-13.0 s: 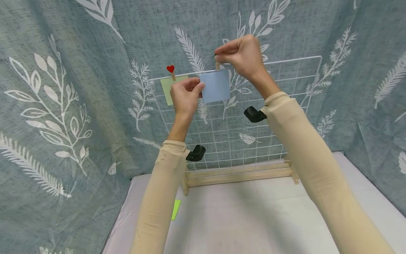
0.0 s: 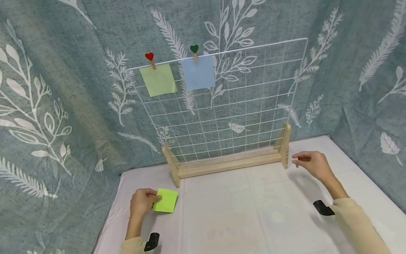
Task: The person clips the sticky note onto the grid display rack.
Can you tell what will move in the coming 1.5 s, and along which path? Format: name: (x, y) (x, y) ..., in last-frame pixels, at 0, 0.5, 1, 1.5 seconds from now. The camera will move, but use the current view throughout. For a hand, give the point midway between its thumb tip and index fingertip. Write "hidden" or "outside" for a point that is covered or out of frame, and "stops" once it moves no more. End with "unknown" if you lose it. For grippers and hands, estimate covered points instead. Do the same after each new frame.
neon green sticky note: (166, 200) (170, 198) (169, 196) (170, 186)
pale pink heart wooden clip: (296, 162) (292, 156) (293, 149) (290, 143)
left hand: (152, 194) (156, 192) (157, 191) (157, 182)
right hand: (282, 158) (279, 152) (279, 145) (277, 138)

